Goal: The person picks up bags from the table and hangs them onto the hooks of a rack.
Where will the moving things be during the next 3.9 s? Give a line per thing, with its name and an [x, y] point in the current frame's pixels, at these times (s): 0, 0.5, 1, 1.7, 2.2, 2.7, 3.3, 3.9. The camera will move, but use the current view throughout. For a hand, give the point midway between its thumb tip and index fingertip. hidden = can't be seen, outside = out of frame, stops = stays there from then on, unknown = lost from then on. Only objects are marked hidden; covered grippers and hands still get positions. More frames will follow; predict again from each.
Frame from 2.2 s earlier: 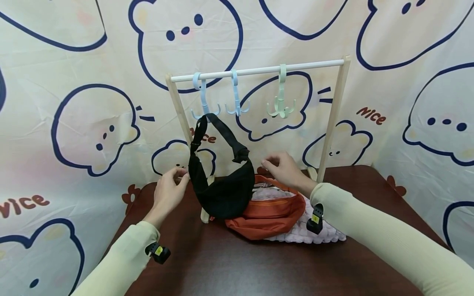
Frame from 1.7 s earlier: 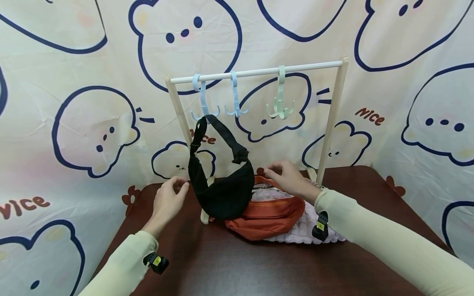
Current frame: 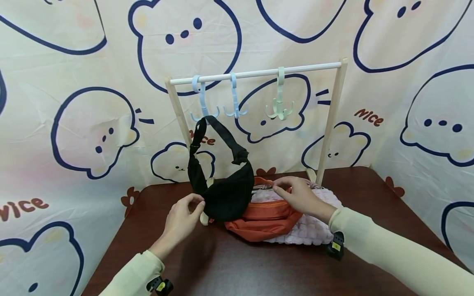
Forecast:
left hand: [200, 202] [207, 206] [217, 214] [236, 217] [249, 214] [247, 206] [237, 197] [232, 195]
right hand: [267, 188] [267, 198] [270, 203] [272, 204] [272, 203] [271, 198] [278, 191] [284, 187]

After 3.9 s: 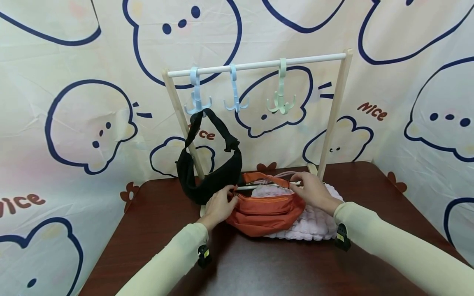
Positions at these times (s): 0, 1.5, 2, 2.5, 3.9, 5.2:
orange waist bag: [266, 213] [265, 213] [267, 216] [269, 219] [272, 233] [276, 244]
left hand: [232, 191] [229, 187] [230, 186] [234, 194] [232, 211] [230, 219]
right hand: [285, 183] [284, 182] [285, 185] [287, 188] [292, 201] [289, 209]

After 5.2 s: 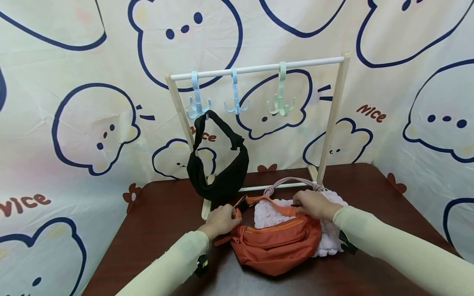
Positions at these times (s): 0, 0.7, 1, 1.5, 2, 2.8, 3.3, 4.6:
left hand: [231, 220] [229, 217] [229, 215] [236, 201] [239, 204] [238, 208] stops

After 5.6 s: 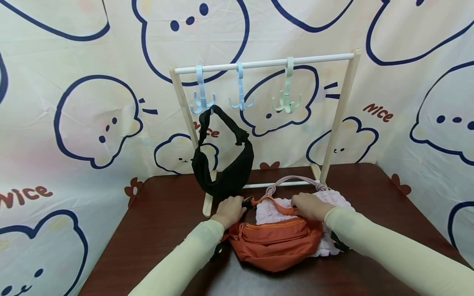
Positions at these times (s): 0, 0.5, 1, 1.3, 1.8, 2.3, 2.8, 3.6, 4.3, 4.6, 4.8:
left hand: [240, 209] [240, 209] [241, 207] [240, 207] [240, 208] [238, 205] [234, 204] [231, 202] [230, 200] stops
right hand: [288, 213] [289, 214] [289, 214] [290, 214] [290, 212] [289, 208] [291, 205] [291, 202] [292, 199] stops

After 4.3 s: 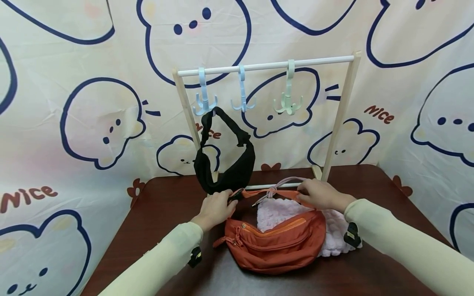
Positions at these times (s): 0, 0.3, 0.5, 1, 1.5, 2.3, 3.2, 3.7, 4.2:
orange waist bag: [276, 242] [275, 241] [276, 242] [274, 239] [274, 237] [272, 235] [269, 230] [269, 225] [269, 223]
left hand: [231, 201] [231, 200] [230, 199] [229, 195] [229, 195] [227, 190] [226, 185] stops
right hand: [293, 200] [293, 199] [292, 198] [291, 197] [290, 196] [287, 191] [285, 186] [286, 183] [285, 181]

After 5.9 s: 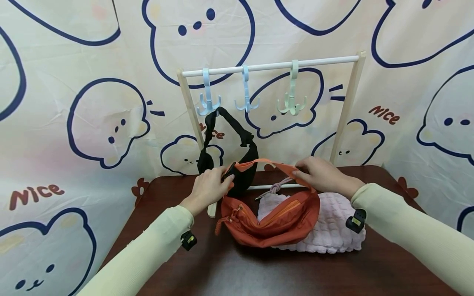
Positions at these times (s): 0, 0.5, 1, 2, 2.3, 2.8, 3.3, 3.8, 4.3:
orange waist bag: [270, 220] [269, 217] [268, 215] [266, 206] [265, 202] [265, 200] [264, 198] [262, 195] [260, 194]
left hand: [227, 178] [227, 176] [226, 174] [226, 168] [225, 166] [224, 164] [223, 162] [223, 159] [223, 155]
right hand: [288, 175] [288, 172] [286, 170] [285, 161] [284, 160] [284, 156] [281, 153] [280, 151] [280, 149]

